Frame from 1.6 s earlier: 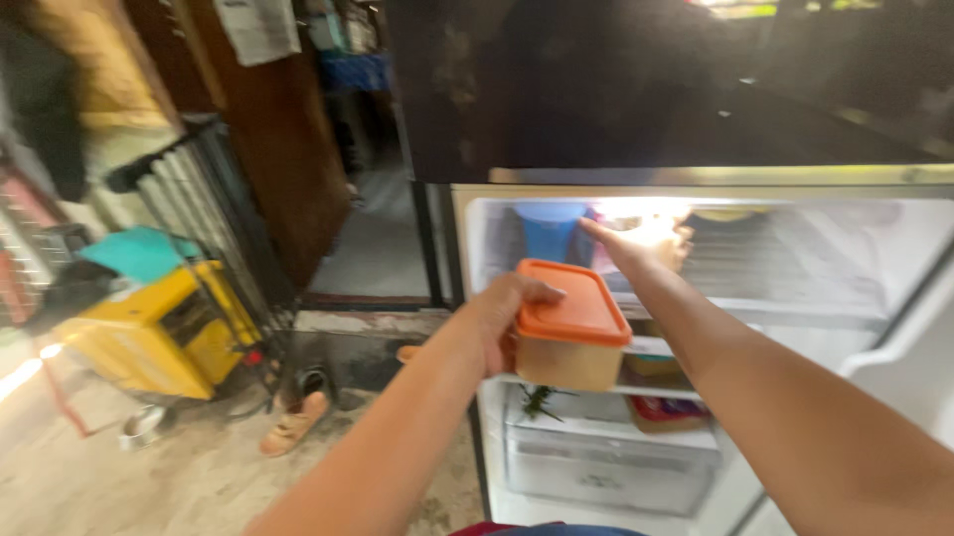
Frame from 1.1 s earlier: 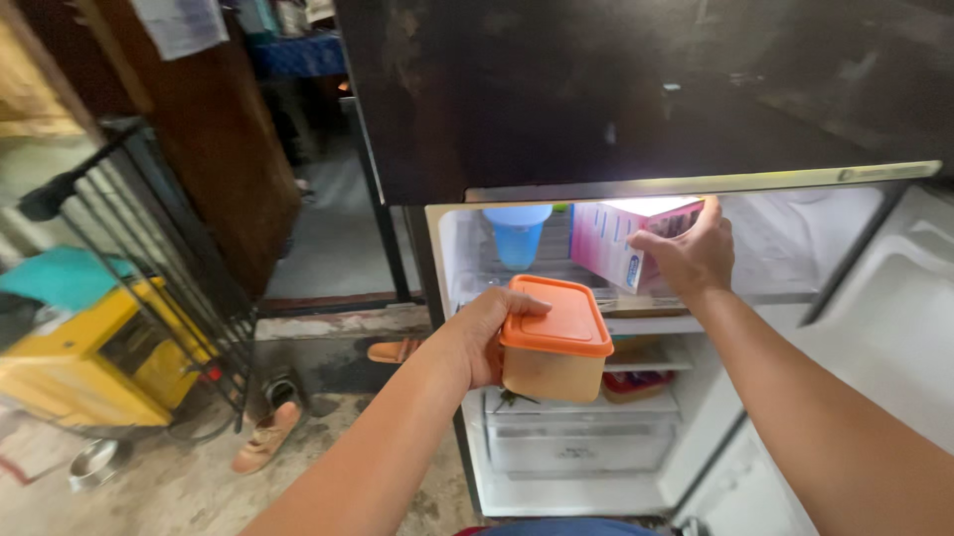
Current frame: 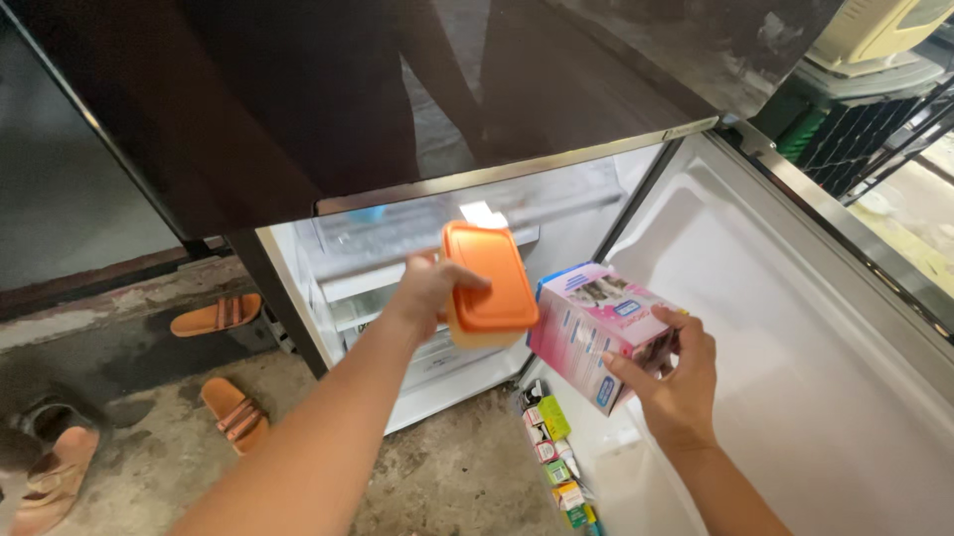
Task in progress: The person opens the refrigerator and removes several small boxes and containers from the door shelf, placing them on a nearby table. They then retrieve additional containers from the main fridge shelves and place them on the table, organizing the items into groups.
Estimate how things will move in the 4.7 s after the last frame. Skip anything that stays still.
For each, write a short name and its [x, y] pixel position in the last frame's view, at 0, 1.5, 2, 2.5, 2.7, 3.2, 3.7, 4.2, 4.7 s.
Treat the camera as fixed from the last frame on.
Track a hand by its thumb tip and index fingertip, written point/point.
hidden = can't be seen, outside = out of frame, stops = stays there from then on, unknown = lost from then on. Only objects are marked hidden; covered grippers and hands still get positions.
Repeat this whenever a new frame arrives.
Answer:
plastic container with orange lid: [487, 284] outside outside outside hidden hidden hidden hidden hidden
pink and white cardboard box: [602, 333] outside outside outside hidden hidden hidden hidden hidden
lower refrigerator door: [768, 342] [768, 342] [790, 460] outside outside hidden hidden hidden hidden
left hand: [482, 278]/[475, 261] outside outside unknown
right hand: [608, 358]/[656, 312] outside outside outside unknown

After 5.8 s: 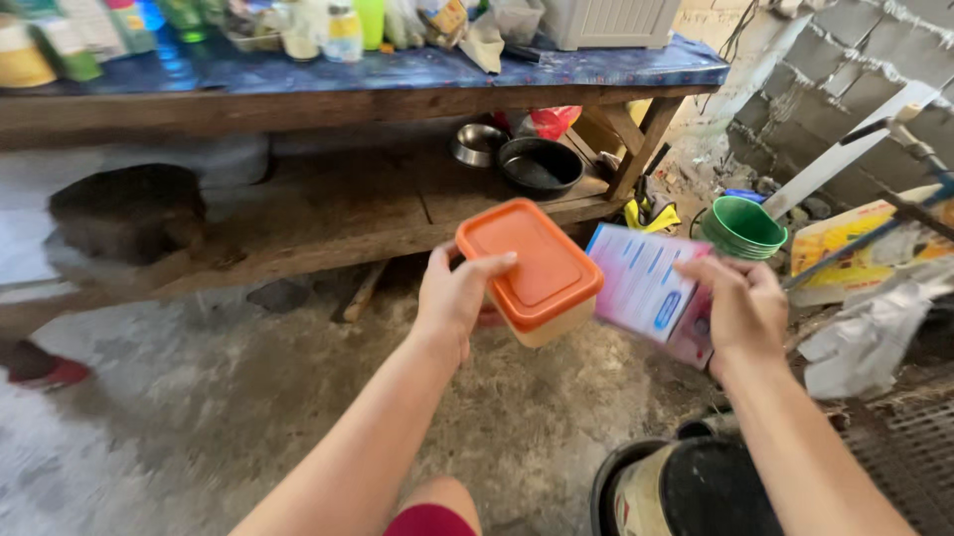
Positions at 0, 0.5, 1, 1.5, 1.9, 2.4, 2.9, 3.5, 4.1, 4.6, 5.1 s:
plastic container with orange lid: [531, 270] [561, 72] [604, 31] [618, 38] [627, 36] [622, 23] stops
pink and white cardboard box: [653, 292] [635, 60] [657, 3] outside stops
beige cloth rag: [483, 45] [483, 45] [483, 45] [483, 45] [483, 45] [483, 45] [490, 27] outside outside [529, 20] [542, 22]
kitchen knife with black handle: [522, 54] [522, 54] [522, 54] [522, 54] [522, 54] [522, 54] [511, 42] outside outside stops
left hand: [510, 254]/[470, 241] [545, 61]/[531, 59] [595, 20]/[569, 19] [605, 32]/[590, 38] [615, 23]/[595, 38] [568, 23]/[567, 23] [489, 49]/[479, 34] outside outside [528, 11]/[525, 14] [528, 11]/[519, 8]
right hand: [689, 263]/[714, 260] [664, 56]/[699, 54] [657, 1]/outside outside [660, 13]/outside [623, 48]/[630, 30] [522, 50]/[522, 31] outside outside [542, 14]/outside outside

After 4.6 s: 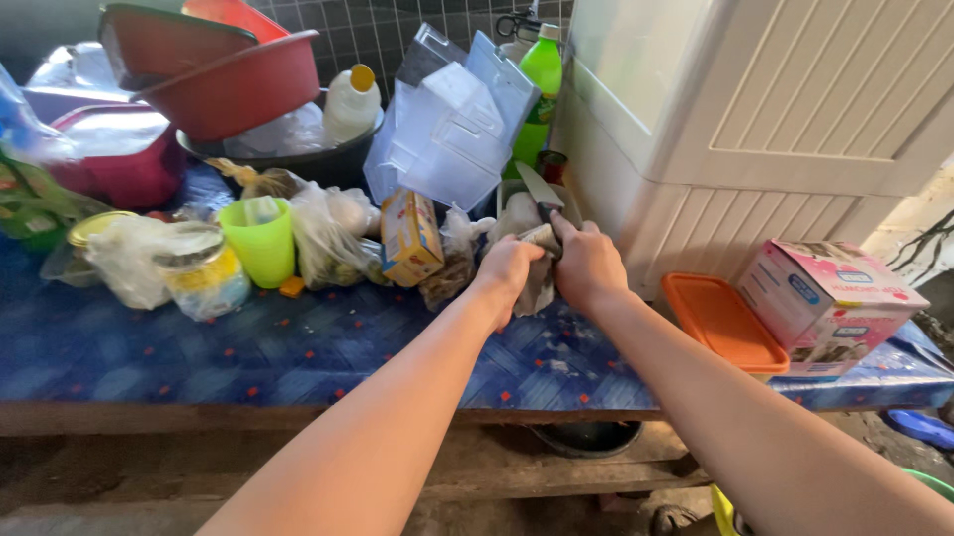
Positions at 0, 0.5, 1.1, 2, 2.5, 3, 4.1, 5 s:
beige cloth rag: [534, 271] [546, 293] [570, 337] hidden hidden hidden hidden hidden
left hand: [536, 254]/[536, 249] [530, 261]/[519, 248] [378, 359]/[361, 339] unknown
right hand: [559, 262]/[557, 210] [563, 235]/[562, 218] [446, 335]/[449, 290] unknown

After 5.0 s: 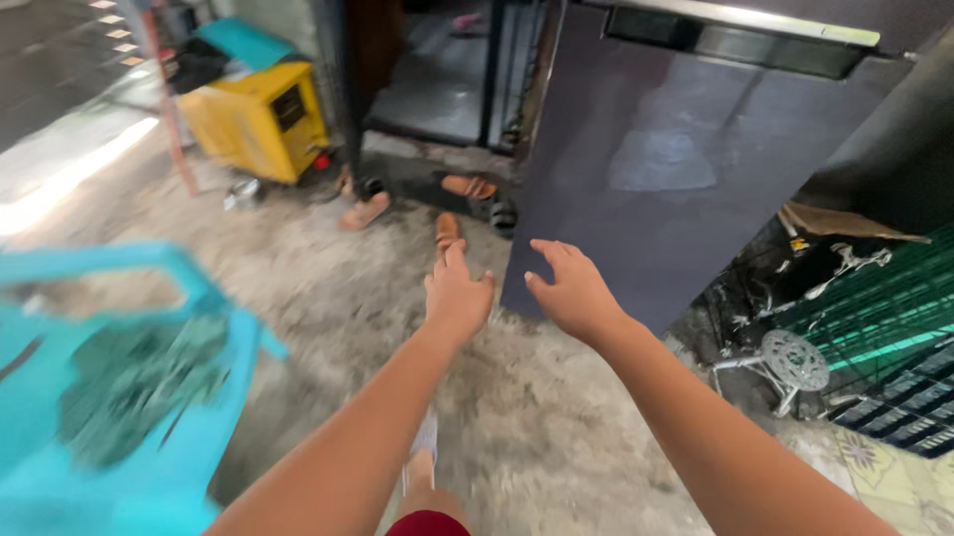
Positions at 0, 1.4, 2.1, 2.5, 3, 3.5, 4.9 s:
lower refrigerator door: [678, 164] [623, 129] [722, 251] [780, 281] [786, 122] stops
left hand: [488, 277]/[458, 242] [570, 40]/[558, 21] [630, 157]/[656, 146] [684, 204]/[696, 193] [624, 129]/[622, 122] [596, 99]/[593, 96] [629, 69]/[607, 47]
right hand: [531, 278]/[539, 243] [609, 9]/[615, 48] [737, 201]/[772, 240] [790, 328]/[791, 387] [637, 164]/[625, 173] [684, 91]/[668, 100] [694, 78]/[690, 92]

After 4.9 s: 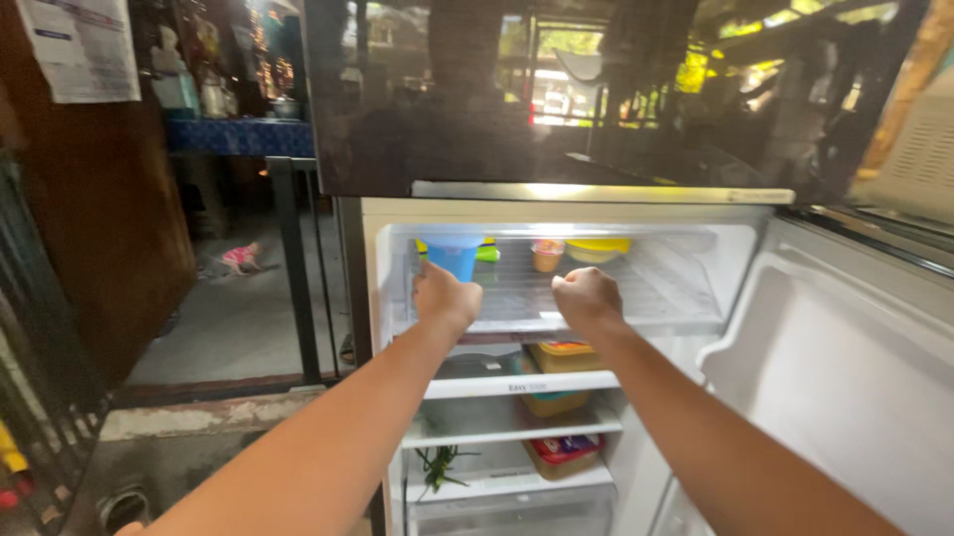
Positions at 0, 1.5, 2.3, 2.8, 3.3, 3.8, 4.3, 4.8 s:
blue lidded plastic cup: [452, 258] [454, 271] [468, 310] [450, 326] [556, 457] hidden hidden hidden
peanut butter jar with orange lid: [547, 255] [546, 273] [564, 296] [551, 309] outside hidden hidden hidden
left hand: [465, 286]/[424, 263] [483, 274]/[431, 242] [505, 342]/[439, 279] [490, 355]/[414, 288] outside/[505, 374] unknown
right hand: [560, 283]/[560, 299] [544, 262]/[537, 271] [559, 299]/[553, 289] [541, 317]/[550, 284] [819, 516]/outside unknown

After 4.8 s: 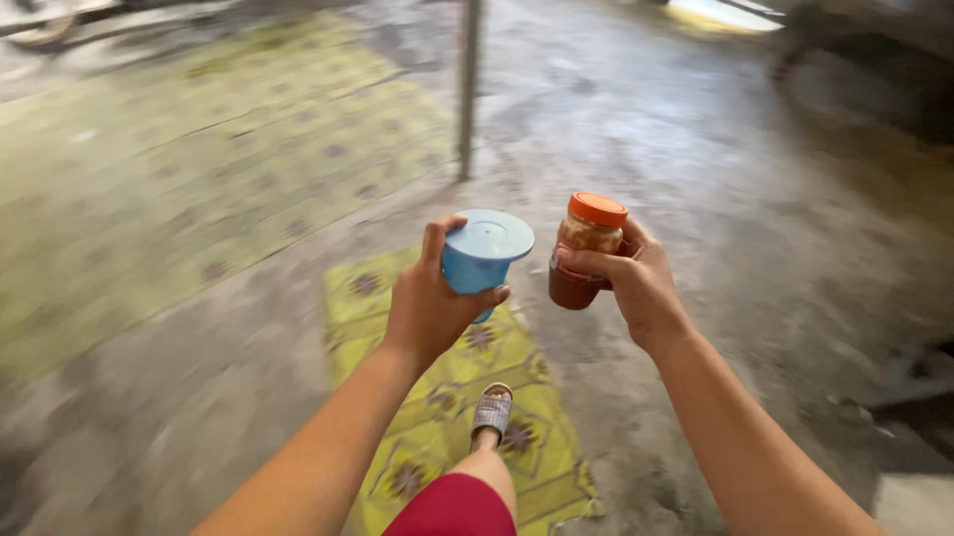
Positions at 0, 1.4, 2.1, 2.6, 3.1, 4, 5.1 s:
blue lidded plastic cup: [483, 256] outside outside outside outside outside outside
peanut butter jar with orange lid: [586, 250] outside outside outside outside outside outside
left hand: [505, 288]/[459, 220] outside outside outside outside outside outside
right hand: [568, 253]/[582, 214] outside outside outside outside outside outside

